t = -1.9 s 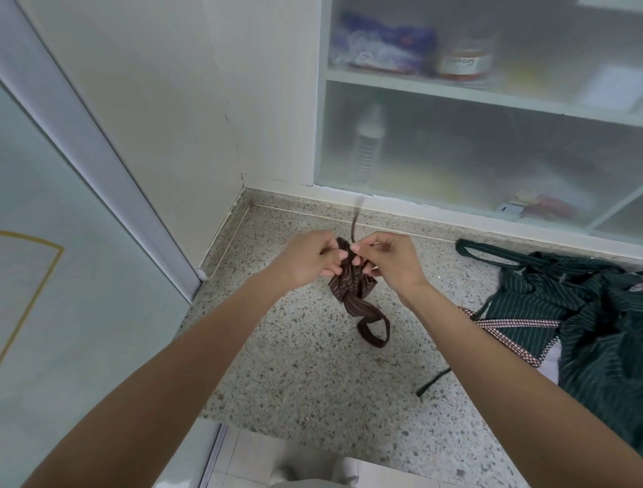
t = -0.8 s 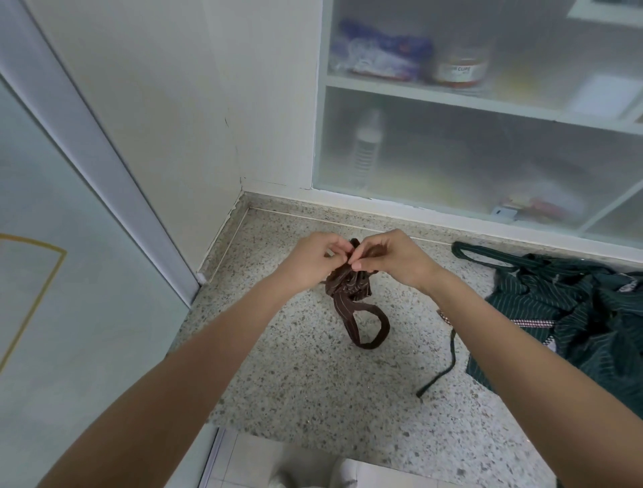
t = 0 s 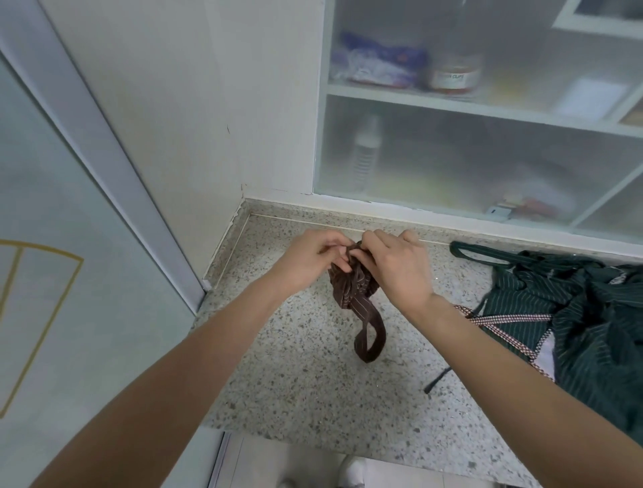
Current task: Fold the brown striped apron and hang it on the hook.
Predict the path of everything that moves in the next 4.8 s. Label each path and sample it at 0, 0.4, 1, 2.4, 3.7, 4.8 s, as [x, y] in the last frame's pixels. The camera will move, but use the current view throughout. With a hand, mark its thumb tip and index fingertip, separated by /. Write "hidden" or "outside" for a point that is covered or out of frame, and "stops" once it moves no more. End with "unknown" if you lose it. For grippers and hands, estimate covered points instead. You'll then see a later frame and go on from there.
brown striped apron: [353, 283] [346, 277] [343, 285] outside outside outside
left hand: [342, 249]/[354, 249] [326, 258]/[327, 262] [348, 255]/[344, 233] outside unknown
right hand: [354, 243]/[369, 250] [364, 258]/[376, 265] [367, 255]/[373, 264] outside unknown

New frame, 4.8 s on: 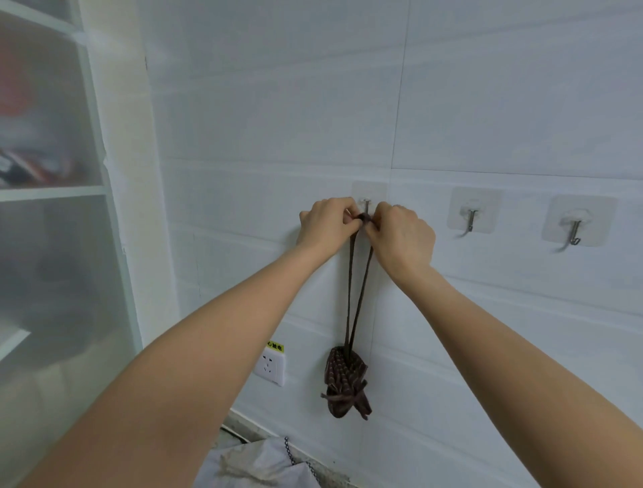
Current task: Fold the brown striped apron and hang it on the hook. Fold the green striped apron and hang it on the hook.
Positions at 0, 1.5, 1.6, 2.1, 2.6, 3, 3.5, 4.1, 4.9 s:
left hand: [357, 218]/[359, 219] [202, 389]/[208, 382] [153, 434]/[162, 429] outside outside outside outside outside unknown
right hand: [377, 217]/[383, 226] [244, 396]/[240, 388] [216, 436]/[211, 425] outside outside outside outside outside outside

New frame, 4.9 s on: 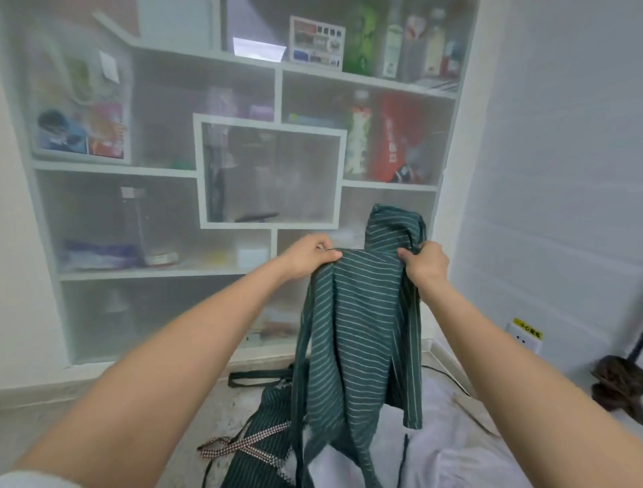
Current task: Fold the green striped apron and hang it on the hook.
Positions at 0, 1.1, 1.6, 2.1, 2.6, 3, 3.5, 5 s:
green striped apron: [357, 332] [291, 337] [307, 318] [243, 323] [192, 426] [69, 465] outside outside
left hand: [344, 255]/[332, 260] [325, 196]/[300, 182] [275, 198]/[273, 210] [248, 152]/[243, 158] [136, 181]/[137, 196] [44, 213]/[24, 226] outside [109, 477]/[102, 427]
right hand: [400, 249]/[408, 255] [344, 201]/[344, 208] [383, 205]/[365, 188] [328, 178]/[322, 188] [276, 213]/[278, 152] [197, 265]/[195, 207] [131, 329]/[130, 272] [145, 476]/[162, 418]

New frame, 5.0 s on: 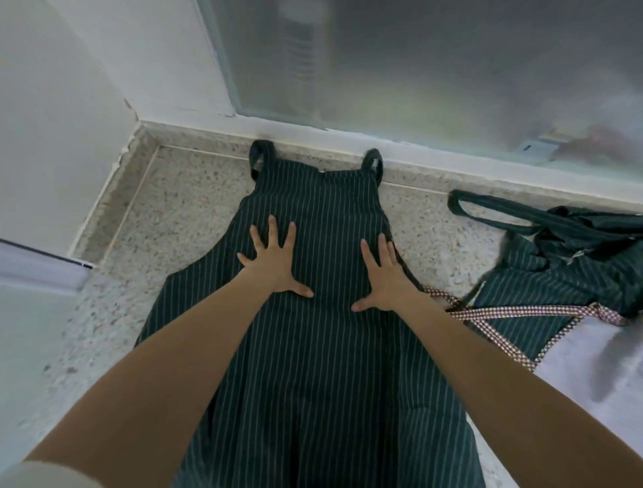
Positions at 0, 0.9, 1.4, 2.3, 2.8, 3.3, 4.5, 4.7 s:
green striped apron: [321, 337] [308, 365] [324, 365] [297, 369] [283, 361] [272, 386] [243, 470] [272, 485]
left hand: [312, 295]/[290, 222] [336, 380]/[339, 287] [338, 380]/[341, 287] [205, 344]/[201, 302] [151, 322]/[147, 297] [142, 409]/[159, 352] [169, 454]/[163, 356] outside/[217, 368]
right hand: [352, 309]/[364, 238] [426, 327]/[428, 324] [454, 344]/[483, 299] [255, 401]/[279, 329] [232, 426]/[261, 337] [187, 447]/[224, 366] [151, 420]/[170, 402] [221, 419]/[208, 445]

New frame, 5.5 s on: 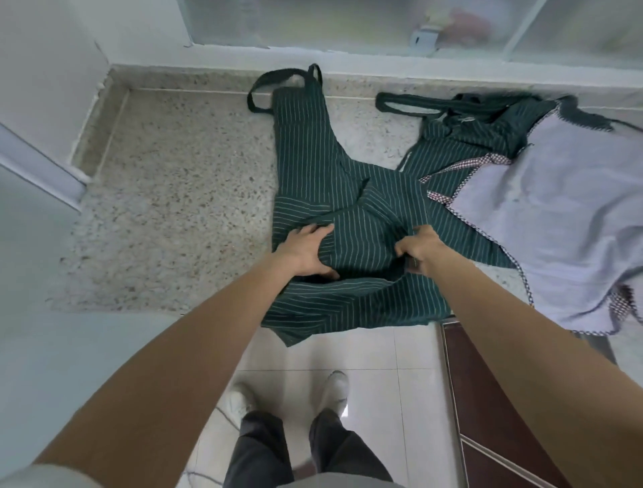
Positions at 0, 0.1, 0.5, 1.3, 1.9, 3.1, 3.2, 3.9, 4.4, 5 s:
green striped apron: [347, 231] [350, 235] [350, 231] [351, 237] [352, 238] [362, 233] [360, 231] [358, 223] [360, 224] [365, 222]
left hand: [340, 277]/[331, 221] [340, 277]/[330, 224] [338, 261]/[337, 238] [338, 293]/[340, 268] [339, 297]/[335, 258] [389, 194]/[391, 172] [383, 220]/[373, 184] [376, 238]/[375, 174] [384, 190]/[380, 171] [387, 168]/[382, 163]
right hand: [398, 257]/[402, 237] [406, 262]/[405, 255] [400, 270]/[410, 272] [430, 303]/[431, 249] [438, 291]/[437, 285] [476, 179]/[455, 186] [473, 179]/[454, 188] [458, 151]/[453, 143] [473, 174]/[498, 172] [415, 173]/[424, 177]

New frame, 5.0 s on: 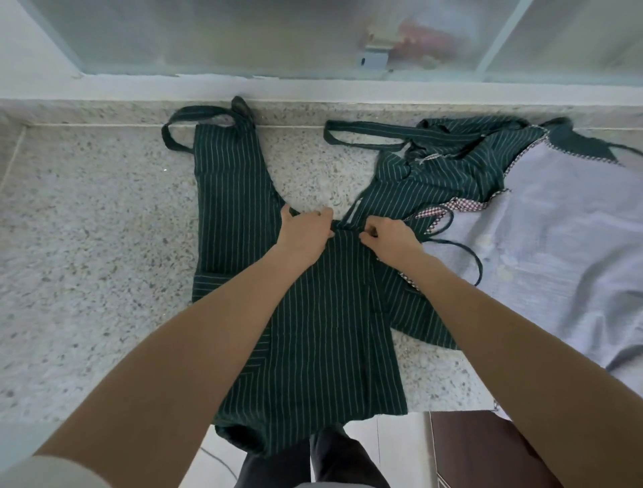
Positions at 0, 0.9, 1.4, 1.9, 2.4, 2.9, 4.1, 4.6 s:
green striped apron: [298, 297] [305, 288] [293, 290] [274, 279] [272, 283] [265, 287] [269, 302] [269, 309]
left hand: [326, 227]/[321, 219] [240, 255]/[227, 227] [214, 244]/[202, 251] [195, 216]/[191, 230] [185, 200]/[190, 193] [237, 254]/[229, 213] [277, 383]/[261, 310] [237, 382]/[229, 331]
right hand: [360, 233]/[371, 240] [364, 237]/[372, 227] [356, 227]/[361, 227] [354, 226]/[357, 215] [286, 213]/[296, 209] [287, 256]/[291, 232] [348, 385]/[371, 372] [341, 402]/[366, 376]

